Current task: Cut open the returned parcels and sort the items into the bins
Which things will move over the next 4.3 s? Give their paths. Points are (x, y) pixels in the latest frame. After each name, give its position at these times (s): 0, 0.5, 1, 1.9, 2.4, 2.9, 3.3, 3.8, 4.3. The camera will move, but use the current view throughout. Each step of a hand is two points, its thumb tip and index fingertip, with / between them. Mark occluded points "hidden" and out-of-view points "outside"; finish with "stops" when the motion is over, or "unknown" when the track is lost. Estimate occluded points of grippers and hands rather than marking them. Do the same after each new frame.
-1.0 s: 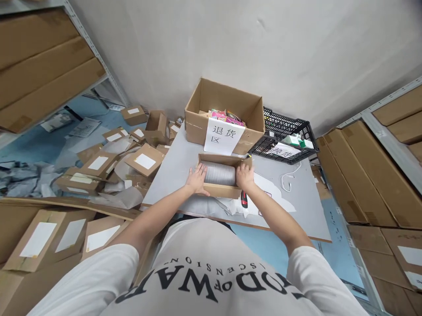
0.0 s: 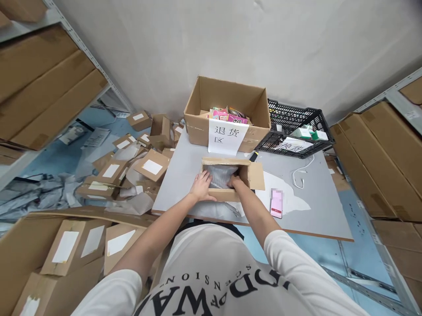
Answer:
left hand: (216, 202)/(213, 177) (217, 198)/(210, 185) (217, 199)/(209, 188) stops
right hand: (226, 184)/(234, 174) (223, 188)/(231, 183) (221, 183)/(224, 179) (210, 186)/(205, 182) (225, 191)/(219, 181) (238, 195)/(223, 183) (239, 194)/(222, 181) (238, 195)/(222, 185) (229, 184)/(231, 180)

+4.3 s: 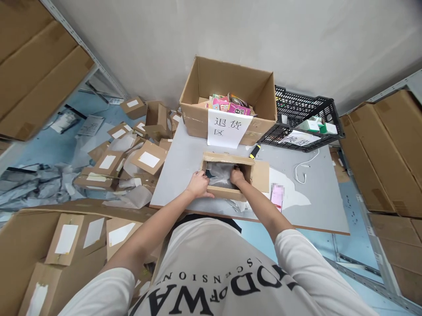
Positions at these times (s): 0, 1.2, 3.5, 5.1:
long open cardboard box: (228, 176) (230, 183) (229, 177) (234, 199)
white foam wrap sheet: (222, 174) hidden (162, 170) (162, 170)
dark teal paperback book: (209, 173) (209, 173) (226, 174) (235, 176)
left hand: (215, 195)/(208, 186) (213, 197)/(208, 187) (201, 171)/(203, 159) (224, 170)/(218, 169)

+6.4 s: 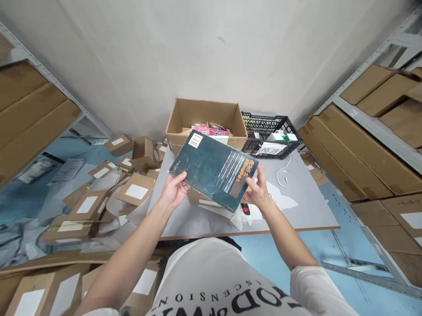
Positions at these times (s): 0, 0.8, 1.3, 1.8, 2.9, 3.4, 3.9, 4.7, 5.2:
dark teal paperback book: (214, 169) (232, 183) (227, 185) (228, 180) (221, 177) (230, 177) (229, 162) (217, 171) (224, 165)
left hand: (187, 174)/(185, 167) (192, 175)/(202, 174) (216, 194)/(215, 186) (208, 184)/(213, 183) (208, 189)/(210, 181) (217, 189)/(215, 176) (240, 206)/(226, 176) (203, 181)/(210, 182) (199, 172)/(212, 168)
right hand: (239, 187)/(248, 173) (257, 182)/(259, 173) (247, 166)/(242, 164) (249, 187)/(241, 180) (244, 193)/(238, 182) (249, 196)/(245, 183) (238, 191)/(239, 174) (239, 186)/(234, 175) (245, 182)/(240, 172)

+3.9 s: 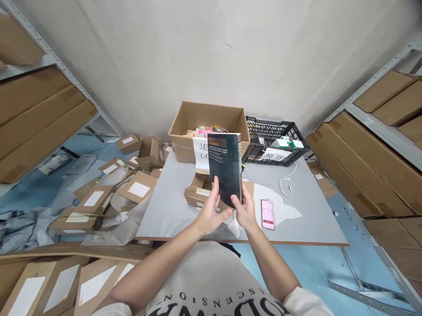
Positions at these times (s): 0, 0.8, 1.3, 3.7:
long open cardboard box: (206, 191) (206, 191) (206, 191) (217, 192)
dark teal paperback book: (225, 167) (214, 175) (222, 169) (224, 131)
left hand: (231, 213)/(221, 181) (199, 184)/(206, 185) (195, 175)/(209, 171) (209, 201)/(216, 195)
right hand: (233, 196)/(235, 180) (234, 192)/(231, 180) (241, 188)/(239, 177) (227, 137)/(228, 136)

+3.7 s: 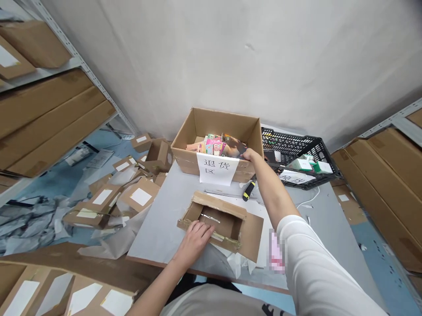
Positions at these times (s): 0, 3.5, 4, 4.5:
long open cardboard box: (218, 224) (117, 224) stops

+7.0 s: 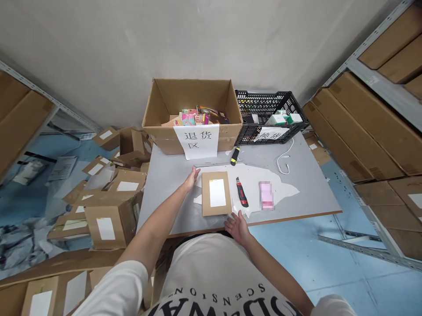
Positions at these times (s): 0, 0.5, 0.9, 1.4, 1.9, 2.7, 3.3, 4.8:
right hand: (241, 211)/(231, 212) (238, 209)/(219, 210) (243, 205)/(224, 208) (237, 180)/(225, 185) (231, 202)/(233, 191) (232, 188)/(232, 193) (232, 185)/(231, 190) (232, 189)/(230, 186)

